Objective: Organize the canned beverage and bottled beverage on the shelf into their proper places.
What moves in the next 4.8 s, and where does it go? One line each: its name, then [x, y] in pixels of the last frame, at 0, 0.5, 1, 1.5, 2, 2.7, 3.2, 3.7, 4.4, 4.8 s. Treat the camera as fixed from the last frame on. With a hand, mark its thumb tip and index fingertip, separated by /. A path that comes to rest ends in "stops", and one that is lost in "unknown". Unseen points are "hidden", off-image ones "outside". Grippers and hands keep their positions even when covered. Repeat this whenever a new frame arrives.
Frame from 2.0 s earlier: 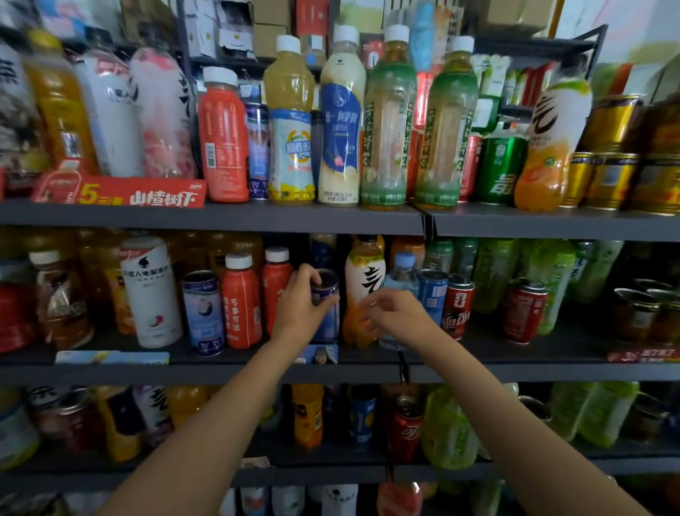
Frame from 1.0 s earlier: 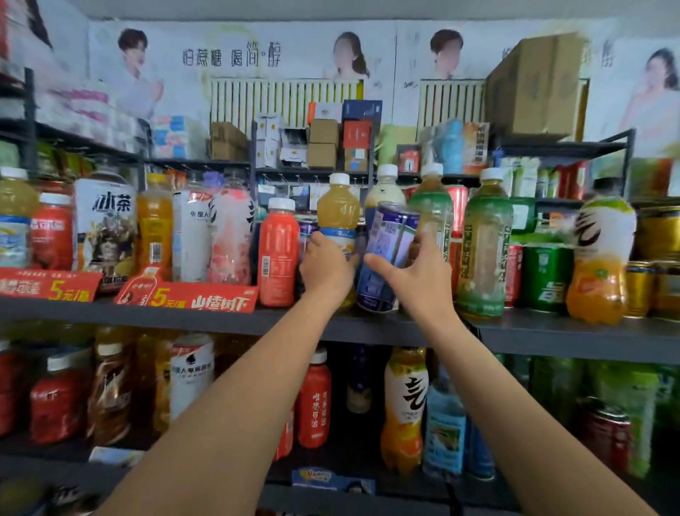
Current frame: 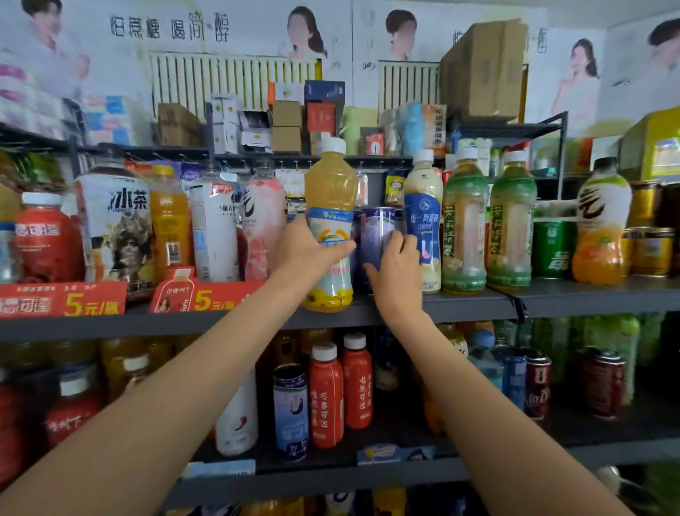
yellow juice bottle with blue label: [329, 229] [317, 251] [104, 442] outside outside outside outside outside outside outside
left hand: [355, 241]/[327, 223] [335, 284]/[325, 244] [107, 481]/[124, 435] outside outside outside outside outside outside [19, 260]/[2, 218]
right hand: [367, 260]/[392, 234] [301, 225]/[310, 209] [29, 457]/[97, 373] outside outside outside outside outside outside outside/[12, 166]

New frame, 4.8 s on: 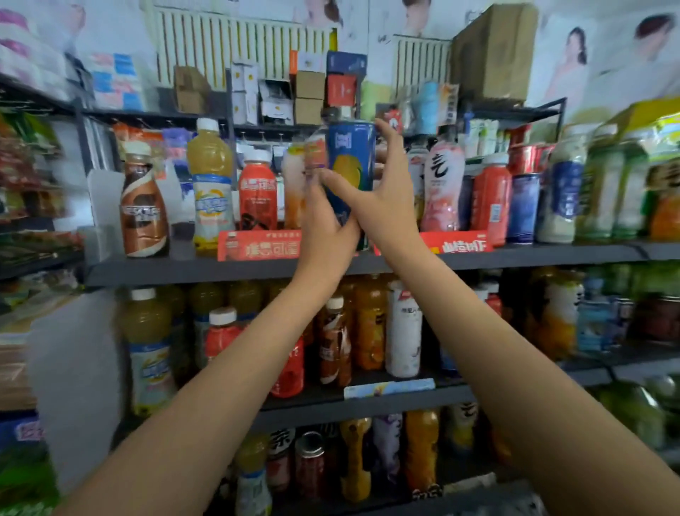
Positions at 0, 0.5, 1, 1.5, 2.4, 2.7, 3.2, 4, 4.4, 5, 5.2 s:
blue can with yellow lemon picture: [350, 176] [603, 155] [572, 198] [592, 180] [547, 162] [496, 186] [458, 202] [456, 207] stops
red juice bottle with white cap and barcode: [491, 200] [491, 200] [496, 200] [496, 199] [520, 201] stops
pink sparkling water bottle: [443, 186] [443, 186] [443, 186] [443, 186] [431, 179] [416, 177] [417, 178] [422, 171] [473, 172] [504, 427] [522, 430]
left hand: [360, 202]/[340, 167] [468, 172]/[457, 153] [506, 203]/[472, 182] [503, 211]/[468, 186] [443, 207]/[409, 192] [428, 204]/[395, 192] [428, 205]/[390, 191] [392, 185]/[376, 167] [481, 198]/[468, 186] [497, 453]/[482, 418] [490, 459]/[469, 429]
right hand: [322, 168]/[368, 124] [556, 146]/[603, 100] [542, 192]/[557, 164] [559, 171]/[579, 144] [501, 155]/[520, 123] [455, 182]/[478, 155] [433, 200]/[443, 175] [393, 163]/[424, 138] [442, 154]/[453, 118] [492, 440]/[473, 388] [503, 449]/[499, 399]

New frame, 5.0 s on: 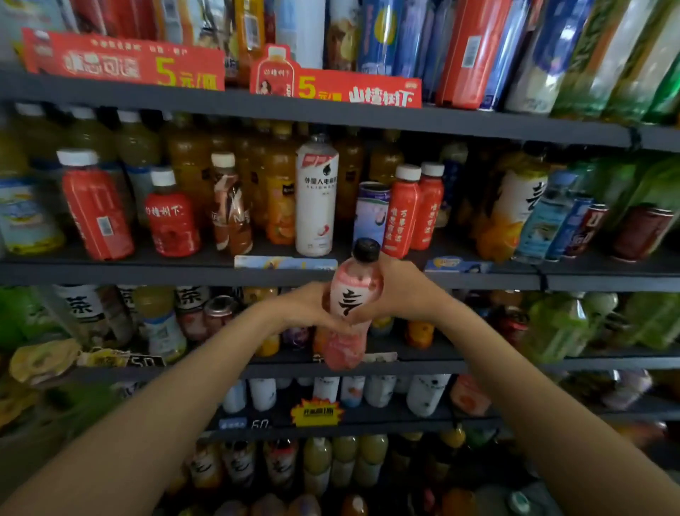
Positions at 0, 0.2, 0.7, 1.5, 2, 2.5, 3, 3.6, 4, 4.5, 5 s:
pink sparkling water bottle: [352, 305] [392, 316] [401, 320] [398, 318] [397, 312] stops
orange juice bottle with yellow cap: [332, 315] [332, 315] [332, 315] [332, 315] [332, 312] [330, 320] [331, 332] [300, 265] [259, 174] [252, 192] [227, 190]
brown Nescafe coffee bottle: [229, 205] [229, 205] [229, 205] [229, 205] [229, 205] [229, 205] [229, 205] [229, 205] [225, 201] [221, 206] [172, 191]
left hand: [357, 331]/[364, 299] [370, 337]/[367, 310] [391, 341]/[383, 305] [396, 339]/[382, 300] [342, 330]/[334, 317] [290, 340]/[283, 324] [315, 348]/[316, 316] [281, 285]/[289, 264] [212, 186]/[195, 175] [220, 190]/[207, 181] [158, 172]/[151, 159]
right hand: [346, 317]/[351, 268] [380, 330]/[400, 286] [389, 327]/[410, 299] [395, 319]/[404, 324] [367, 328]/[373, 333] [315, 311]/[348, 293] [318, 348]/[340, 320] [269, 255]/[311, 230] [237, 179]/[277, 149] [233, 177]/[269, 170] [207, 173]/[257, 168]

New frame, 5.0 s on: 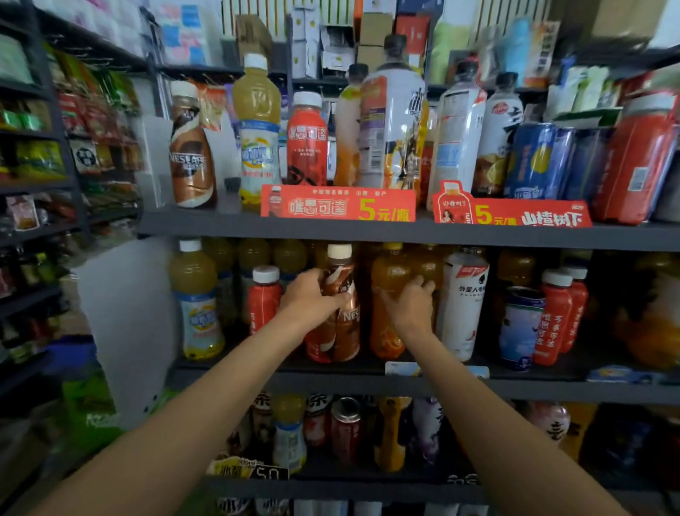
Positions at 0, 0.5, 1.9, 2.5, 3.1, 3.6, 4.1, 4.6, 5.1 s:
brown Nescafe coffee bottle: [340, 303] [246, 208] [229, 151] [217, 140] stops
yellow juice bottle with blue label: [256, 133] [256, 133] [269, 69] [215, 268] [215, 304] [237, 303] [244, 296] [237, 313] [237, 313]
red juice bottle with white cap: [263, 301] [263, 301] [263, 301] hidden hidden [271, 318] [280, 316] [236, 193] [332, 100]
left hand: [349, 292]/[337, 278] [245, 189]/[251, 187] [241, 130]/[223, 139] [194, 217]/[207, 212] [229, 316]/[203, 289] [244, 305]/[216, 286] [248, 302]/[230, 303] [188, 151]/[205, 143] [323, 145]/[289, 100]
right hand: [373, 287]/[411, 279] [253, 154]/[249, 163] [237, 36]/outside [183, 260]/[187, 156] [185, 293]/[210, 245] [251, 314]/[257, 262] [263, 311]/[273, 260] [200, 181]/[233, 100] [302, 74]/[325, 1]

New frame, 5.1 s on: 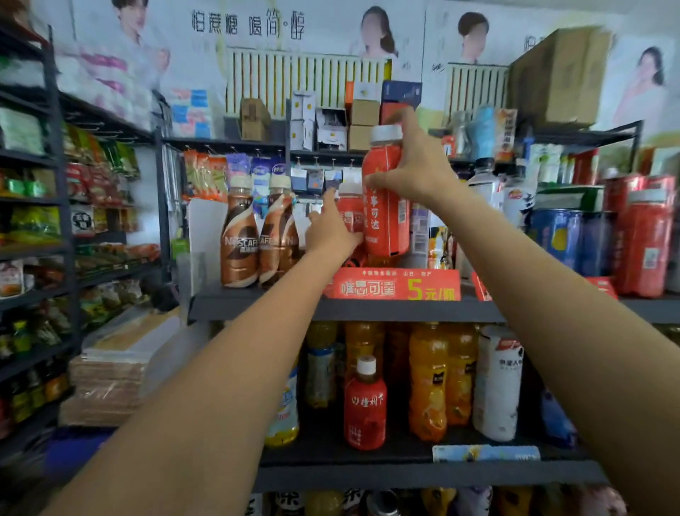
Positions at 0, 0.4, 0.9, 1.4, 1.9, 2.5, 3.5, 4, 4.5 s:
red juice bottle with white cap: [386, 197] [375, 217] [375, 223] [361, 234] [364, 232] [370, 223] [365, 217] hidden hidden
red juice bottle with white lettering: [350, 218] [342, 226] [343, 223] [327, 228] [325, 228] [324, 228] [324, 228] hidden hidden
large iced tea bottle with white label: [427, 234] [427, 234] [427, 234] [427, 234] [427, 234] [431, 212] [462, 147] [356, 322] outside
left hand: [366, 230]/[332, 190] [356, 241]/[334, 190] [355, 241]/[340, 180] [331, 240]/[315, 169] [335, 230]/[328, 178] [379, 233]/[381, 192] [446, 192]/[411, 146] [381, 332]/[345, 287] outside/[293, 468]
right hand: [363, 177]/[384, 121] [353, 202]/[370, 154] [352, 209]/[369, 166] [344, 226]/[360, 183] [358, 220]/[358, 177] [397, 212]/[446, 199] [412, 173]/[462, 145] [311, 283]/[386, 241] outside/[317, 454]

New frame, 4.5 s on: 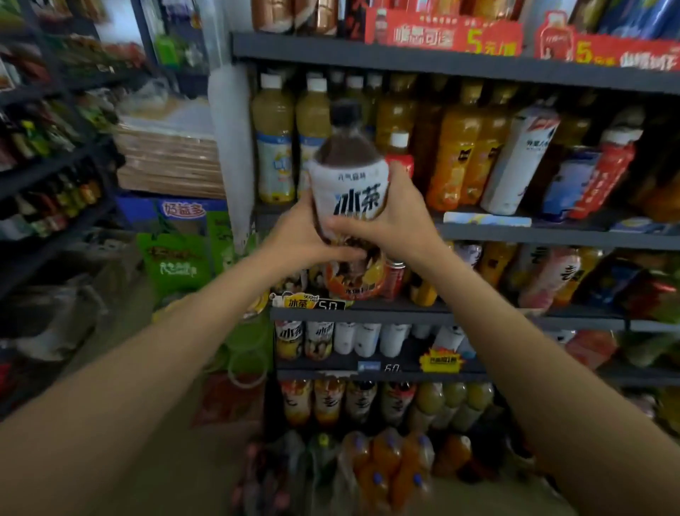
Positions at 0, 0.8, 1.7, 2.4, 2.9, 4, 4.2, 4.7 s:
large iced tea bottle with white label: [351, 204] [400, 292] [369, 270] [366, 269] [373, 269] [419, 287] [407, 297] [402, 268]
yellow juice bottle with blue label: [354, 264] [349, 263] [318, 288] [332, 287] [343, 289] [381, 280] [363, 246] [358, 145]
left hand: [371, 255]/[341, 192] [368, 268]/[337, 259] [334, 295]/[310, 275] [348, 292]/[328, 274] [359, 296]/[348, 279] [392, 294]/[389, 263] [379, 258]/[369, 229] [372, 154]/[344, 129]
right hand: [327, 221]/[365, 173] [383, 301]/[408, 273] [354, 282]/[378, 253] [350, 273]/[375, 249] [357, 276]/[383, 255] [393, 292]/[427, 266] [386, 304]/[418, 276] [382, 278]/[409, 243]

